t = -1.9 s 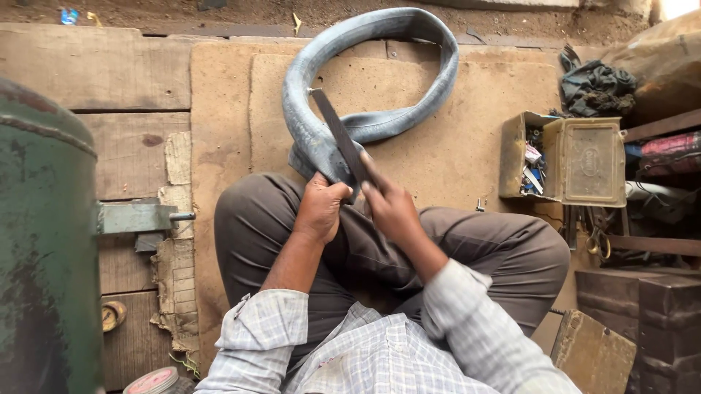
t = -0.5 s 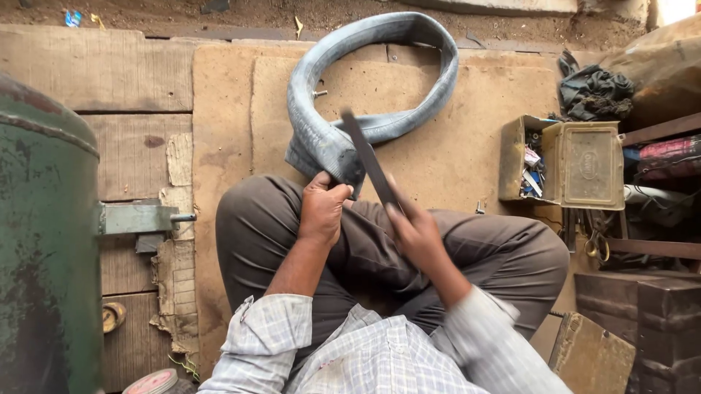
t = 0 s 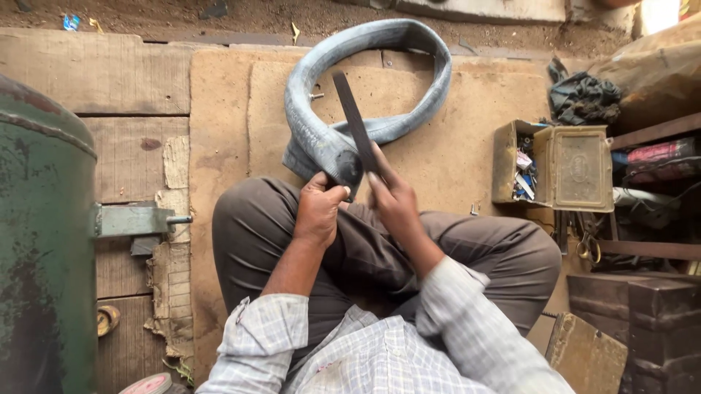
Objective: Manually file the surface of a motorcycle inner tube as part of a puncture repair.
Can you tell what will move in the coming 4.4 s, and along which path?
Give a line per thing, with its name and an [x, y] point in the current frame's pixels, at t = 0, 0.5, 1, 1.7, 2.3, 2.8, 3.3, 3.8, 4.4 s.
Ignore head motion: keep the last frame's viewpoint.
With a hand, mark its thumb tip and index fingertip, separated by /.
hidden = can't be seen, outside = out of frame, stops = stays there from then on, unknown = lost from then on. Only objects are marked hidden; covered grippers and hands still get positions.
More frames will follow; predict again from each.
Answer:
flat metal file: [358, 131] [340, 141] [354, 175] [347, 140] [341, 146] [356, 177] [373, 210] [379, 188] [379, 187]
right hand: [368, 177]/[373, 142] [355, 181]/[357, 148] [372, 218]/[372, 185] [361, 186]/[364, 151] [361, 187]/[361, 155] [373, 216]/[372, 185] [392, 249]/[391, 218] [399, 229]/[397, 199] [398, 228]/[397, 196]

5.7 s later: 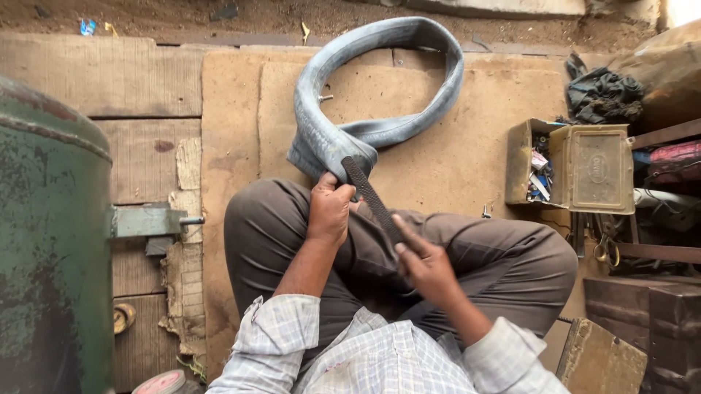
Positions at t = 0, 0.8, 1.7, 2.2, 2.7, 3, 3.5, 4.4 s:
flat metal file: [379, 212] [351, 141] [385, 200] [382, 156] [369, 127] [381, 207] [389, 212] [371, 118]
left hand: [352, 185]/[355, 173] [355, 187]/[359, 176] [355, 189]/[361, 174] [354, 190]/[359, 173] [358, 192]/[367, 180] [358, 189]/[364, 178] [356, 189]/[362, 177] [363, 198]/[368, 181]
right hand: [399, 250]/[397, 219] [366, 185]/[368, 152] [401, 236]/[401, 205] [394, 195]/[397, 162] [381, 173]/[386, 140] [397, 247]/[396, 216] [404, 249]/[403, 218] [380, 168]/[384, 138]

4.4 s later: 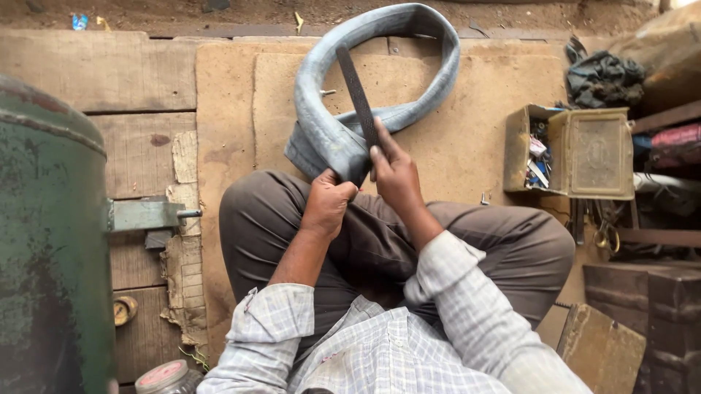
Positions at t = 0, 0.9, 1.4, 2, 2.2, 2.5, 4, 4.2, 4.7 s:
grey rubber inner tube: [389, 118] [375, 119] [382, 117] [386, 116] [375, 120] [388, 117] [389, 119] [388, 121] [393, 129]
flat metal file: [363, 107] [386, 188] [373, 138] [373, 129] [376, 185] [358, 100] [434, 161] [448, 139] [433, 324]
left hand: [357, 189]/[362, 171] [347, 178]/[353, 161] [351, 183]/[349, 159] [350, 183]/[355, 164] [352, 180]/[355, 162] [352, 181]/[357, 165] [331, 148]/[343, 135] [326, 148]/[343, 139] [327, 151]/[341, 143]
right hand: [373, 157]/[377, 128] [403, 224]/[402, 193] [393, 179]/[392, 149] [388, 174]/[391, 140] [395, 218]/[394, 187] [370, 146]/[374, 114] [425, 173]/[425, 174] [438, 163]/[434, 161] outside

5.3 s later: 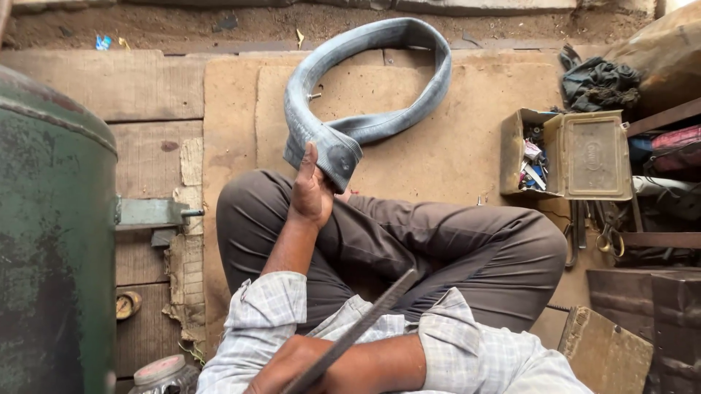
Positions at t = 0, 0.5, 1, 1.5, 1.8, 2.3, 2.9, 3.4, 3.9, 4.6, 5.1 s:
grey rubber inner tube: [375, 126] [371, 128] [370, 124] [369, 122] [365, 120] [361, 122] [360, 122] [363, 121] [355, 122] stops
flat metal file: [348, 337] [385, 199] [422, 114] [363, 160] [362, 175] [330, 144] [449, 97] [355, 145] [298, 124] [322, 155] [313, 145]
left hand: [305, 145]/[331, 141] [308, 148]/[324, 139] [346, 174]/[341, 149] [346, 180]/[340, 156] [338, 185]/[334, 166] [336, 185]/[336, 173] [302, 146]/[317, 146] [296, 148]/[313, 146] [293, 150]/[310, 147] [302, 154]/[316, 152] [300, 155]/[315, 155]
right hand: outside [357, 217]/[345, 226] [422, 168]/[396, 162] [383, 201]/[380, 178] [389, 220]/[386, 191] [354, 190]/[354, 160] [417, 169]/[419, 144] [368, 187]/[361, 179] [320, 159]/[316, 129] [347, 195]/[343, 166] [337, 183]/[333, 154]

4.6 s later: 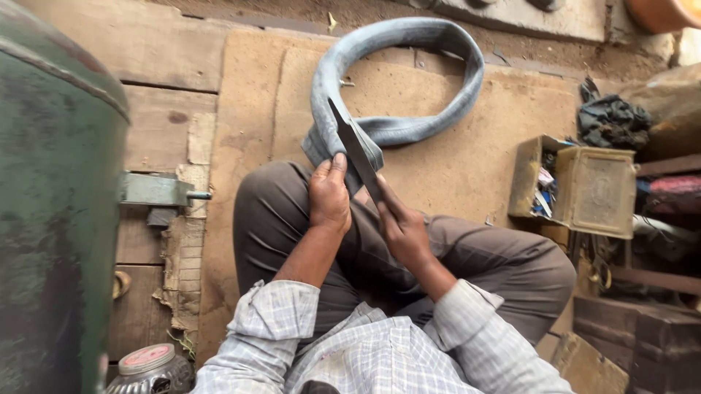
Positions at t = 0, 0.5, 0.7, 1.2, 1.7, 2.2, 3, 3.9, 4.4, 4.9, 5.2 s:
flat metal file: [360, 162] [353, 150] [377, 160] [370, 171] [372, 166] [365, 156] [370, 141] [367, 164] [357, 154] [350, 141] [370, 151]
right hand: [380, 207]/[380, 177] [372, 193]/[373, 162] [389, 206]/[391, 175] [389, 212]/[390, 181] [391, 209]/[393, 180] [382, 202]/[384, 172] [386, 189]/[390, 158] [385, 207]/[386, 178] [377, 198]/[377, 168] [370, 190]/[372, 161] [384, 197]/[387, 166]

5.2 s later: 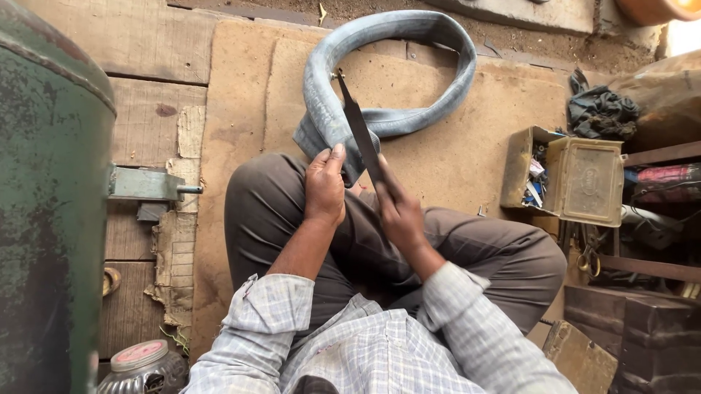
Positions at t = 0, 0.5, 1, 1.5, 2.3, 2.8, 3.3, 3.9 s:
flat metal file: [364, 141] [372, 173] [368, 177] [361, 150] [370, 121] [367, 135] [372, 147] [376, 143]
right hand: [378, 188]/[381, 157] [383, 206]/[387, 176] [385, 214]/[389, 185] [374, 197]/[378, 167] [377, 170]/[385, 139] [377, 184]/[384, 153] [381, 193]/[387, 162] [388, 192]/[390, 162]

